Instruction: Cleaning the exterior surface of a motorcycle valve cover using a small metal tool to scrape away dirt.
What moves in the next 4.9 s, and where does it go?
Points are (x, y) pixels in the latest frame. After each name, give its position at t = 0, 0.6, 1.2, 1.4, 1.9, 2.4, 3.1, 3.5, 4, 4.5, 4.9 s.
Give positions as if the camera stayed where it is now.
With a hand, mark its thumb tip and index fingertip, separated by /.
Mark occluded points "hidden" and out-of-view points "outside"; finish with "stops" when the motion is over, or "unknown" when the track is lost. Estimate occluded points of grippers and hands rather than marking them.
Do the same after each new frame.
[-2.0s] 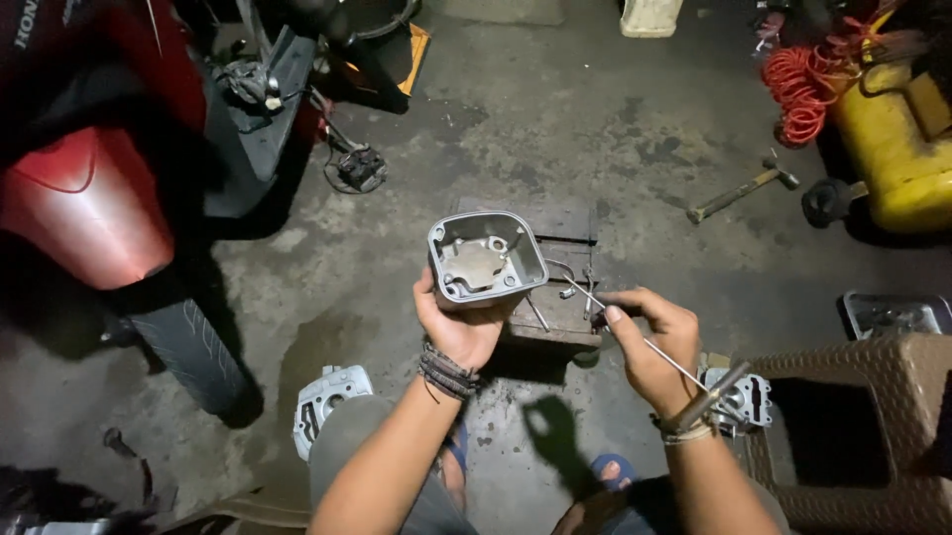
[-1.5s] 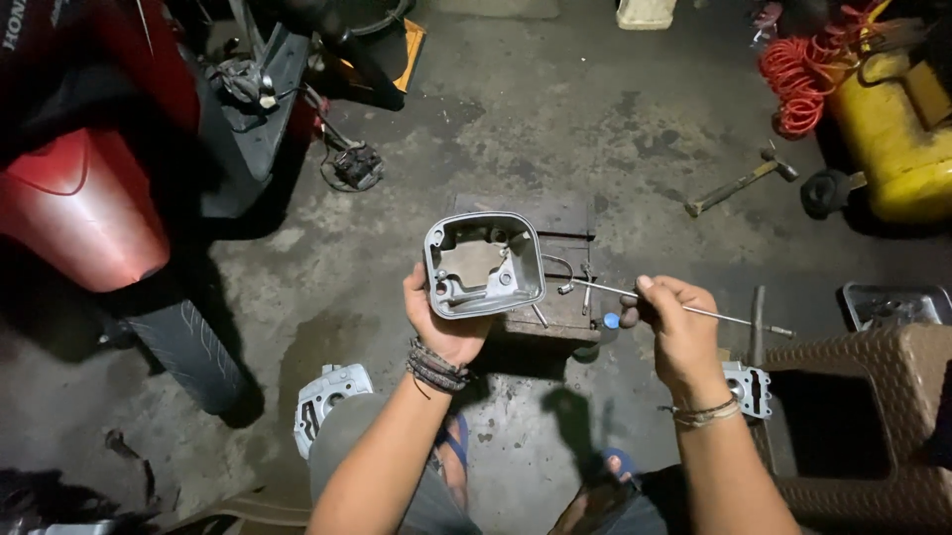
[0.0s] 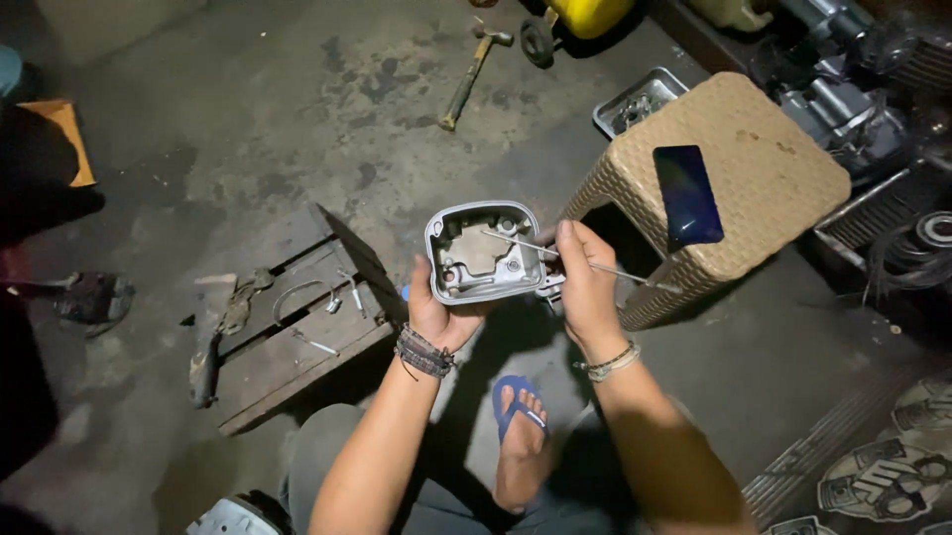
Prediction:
gray metal valve cover: (485, 253) (510, 246) (495, 244) (492, 243) (481, 244) (459, 244) (373, 287) (381, 279) (400, 281) (368, 291) (346, 303)
thin metal T-handle tool: (574, 259) (593, 262) (585, 247) (577, 241) (560, 241) (540, 240) (480, 295) (445, 299) (473, 291) (450, 293) (428, 305)
left hand: (413, 247)/(470, 239) (443, 234)/(495, 227) (439, 225)/(485, 223) (434, 228)/(476, 226) (426, 231)/(469, 228) (397, 234)/(442, 226) (288, 298)/(342, 275) (316, 298)/(353, 264) (333, 289)/(375, 262) (297, 299)/(339, 278) (270, 316)/(317, 293)
right hand: (564, 222)/(539, 241) (581, 228)/(560, 222) (562, 215)/(547, 230) (547, 215)/(542, 230) (529, 214)/(527, 231) (514, 215)/(509, 228) (415, 263)/(409, 256) (397, 281)/(399, 273) (422, 269)/(423, 263) (390, 280)/(390, 275) (368, 283)/(367, 284)

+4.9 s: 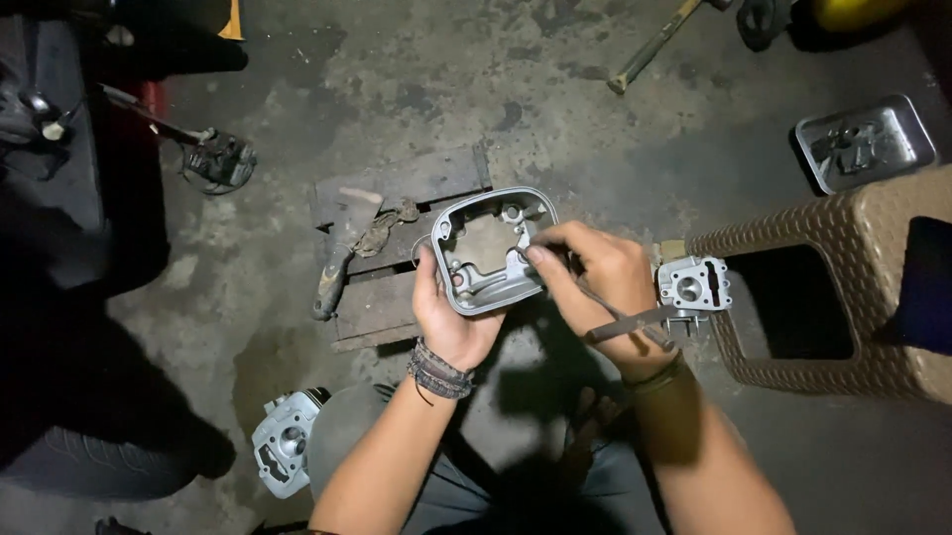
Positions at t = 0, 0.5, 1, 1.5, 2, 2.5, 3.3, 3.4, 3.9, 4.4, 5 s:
gray metal valve cover: (494, 250) (503, 245) (514, 253) (514, 253) (519, 249) (517, 244) (518, 249) (522, 253) (537, 258) (517, 256) (525, 265)
thin metal T-handle tool: (598, 300) (597, 300) (608, 294) (605, 283) (604, 287) (595, 276) (613, 290) (611, 298) (619, 283) (602, 332) (580, 316)
left hand: (417, 236)/(468, 228) (432, 236)/(482, 229) (440, 233)/(484, 233) (443, 243)/(482, 228) (447, 236)/(492, 224) (445, 212)/(488, 236) (445, 229)/(494, 224) (451, 235)/(501, 232) (468, 229)/(515, 250) (449, 227)/(500, 231) (478, 240)/(514, 238)
right hand: (540, 250)/(536, 247) (546, 255)/(540, 258) (561, 239)/(556, 245) (560, 234)/(555, 238) (553, 249)/(555, 247) (556, 241)/(551, 237) (570, 233)/(563, 223) (563, 233)/(561, 227) (573, 231)/(568, 226) (551, 261)/(545, 259) (530, 269)/(530, 263)

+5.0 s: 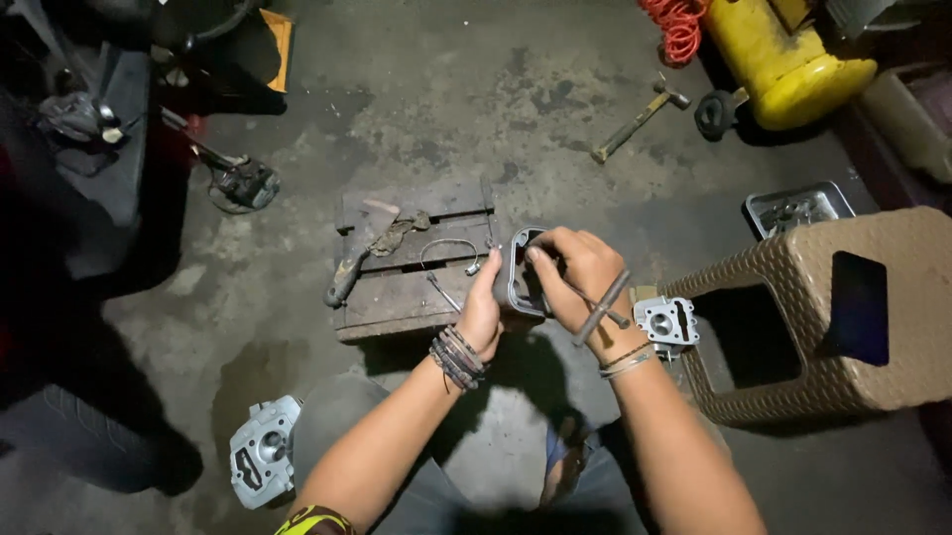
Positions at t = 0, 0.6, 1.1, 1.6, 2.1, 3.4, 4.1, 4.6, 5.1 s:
gray metal valve cover: (527, 273) (523, 274) (517, 259) (509, 262) (508, 271) (495, 266) (496, 262) (503, 254) (557, 262)
thin metal T-handle tool: (577, 294) (573, 290) (586, 299) (626, 286) (603, 320) (590, 318) (658, 299) (589, 319) (652, 295)
left hand: (490, 247)/(518, 252) (485, 251)/(513, 250) (472, 239)/(520, 247) (439, 239)/(500, 235) (444, 239)/(498, 244) (422, 243)/(476, 234) (426, 233)/(480, 230) (443, 237)/(495, 225) (536, 278)/(512, 234)
right hand: (538, 253)/(538, 250) (534, 250)/(528, 249) (534, 250)/(529, 255) (585, 235)/(572, 233) (553, 263)/(544, 259) (545, 269)/(527, 263) (628, 235)/(621, 222) (556, 244)/(537, 223) (624, 222)/(595, 208)

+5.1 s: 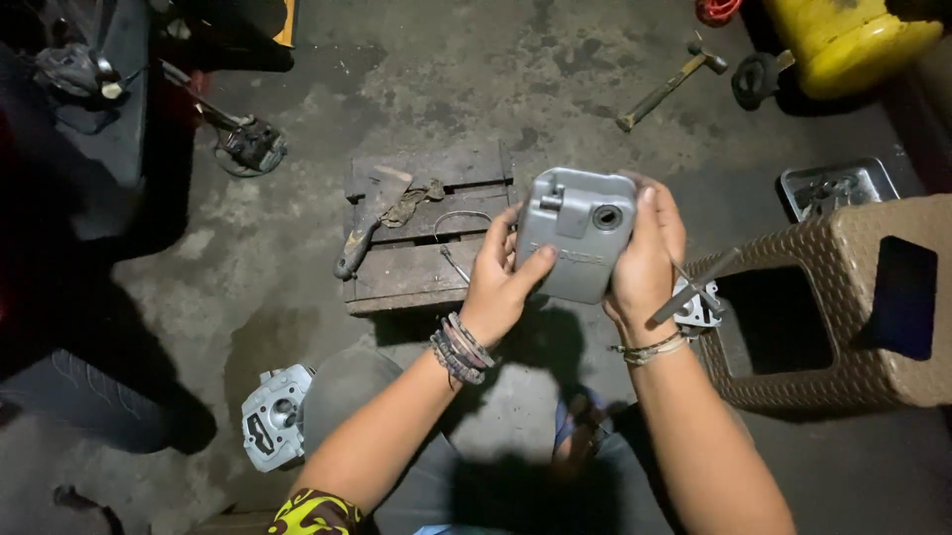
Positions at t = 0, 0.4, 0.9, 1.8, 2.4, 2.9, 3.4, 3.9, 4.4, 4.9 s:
gray metal valve cover: (576, 235) (557, 244) (519, 229) (501, 207) (510, 201) (498, 191) (450, 170) (476, 188) (488, 203) (469, 208)
thin metal T-handle tool: (678, 272) (656, 266) (635, 283) (600, 277) (612, 272) (611, 254) (562, 231) (563, 232) (564, 269) hidden
left hand: (553, 252)/(527, 204) (500, 212)/(526, 216) (464, 209)/(489, 207) (516, 243)/(485, 223) (531, 245)/(498, 219) (534, 239)/(508, 219) (487, 215)/(495, 194) (502, 234)/(514, 217) (509, 245)/(515, 241) (517, 279)/(496, 269)
right hand: (652, 192)/(619, 177) (622, 190)/(607, 173) (571, 228)/(565, 220) (568, 239)/(558, 225) (577, 225)/(568, 210) (563, 231)/(565, 192) (611, 239)/(605, 202) (559, 242)/(575, 246) (551, 247)/(557, 237) (558, 240)/(554, 232)

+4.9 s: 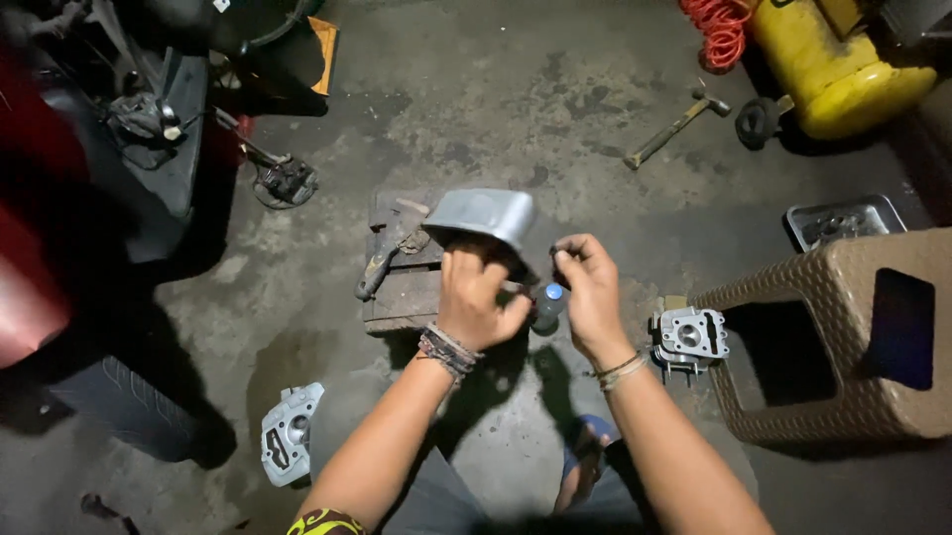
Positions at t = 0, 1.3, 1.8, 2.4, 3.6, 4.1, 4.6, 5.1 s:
gray metal valve cover: (482, 226) (416, 269) (421, 274) stops
left hand: (523, 289)/(504, 280) (361, 264)/(385, 254) (370, 268)/(395, 260) (369, 268)/(397, 259) (373, 270)/(400, 261) stops
right hand: (560, 256)/(556, 249) (485, 297)/(481, 308) (485, 302)/(479, 312) (479, 309)/(480, 312) stops

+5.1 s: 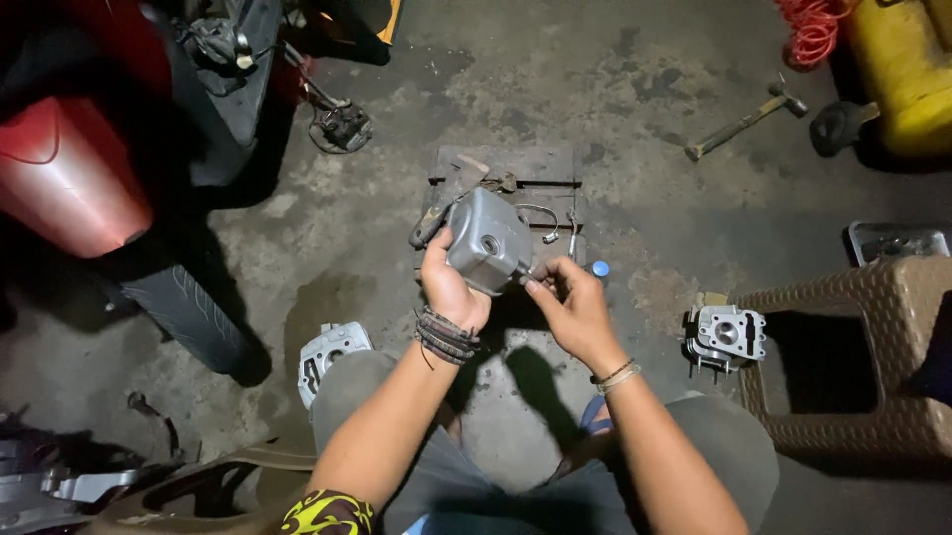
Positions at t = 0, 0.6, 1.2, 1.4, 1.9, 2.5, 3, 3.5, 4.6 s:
gray metal valve cover: (488, 241) (489, 239) (488, 242) (502, 239) (599, 239) (608, 237) (592, 239) (565, 237) (489, 244)
thin metal T-handle tool: (535, 278) (537, 272) (533, 273) (547, 268) (646, 276) (654, 271) (635, 273) (606, 272) (536, 280)
left hand: (442, 227)/(465, 223) (444, 225)/(466, 221) (441, 230)/(463, 219) (454, 228)/(478, 219) (555, 219)/(577, 216) (569, 215)/(588, 213) (551, 220)/(571, 217) (522, 220)/(542, 217) (445, 234)/(467, 225)
right hand: (532, 285)/(537, 282) (537, 279)/(537, 277) (536, 277)/(538, 277) (556, 270)/(553, 272) (658, 278)/(648, 287) (662, 276)/(654, 283) (641, 278)/(642, 280) (614, 278)/(612, 280) (534, 287)/(545, 281)

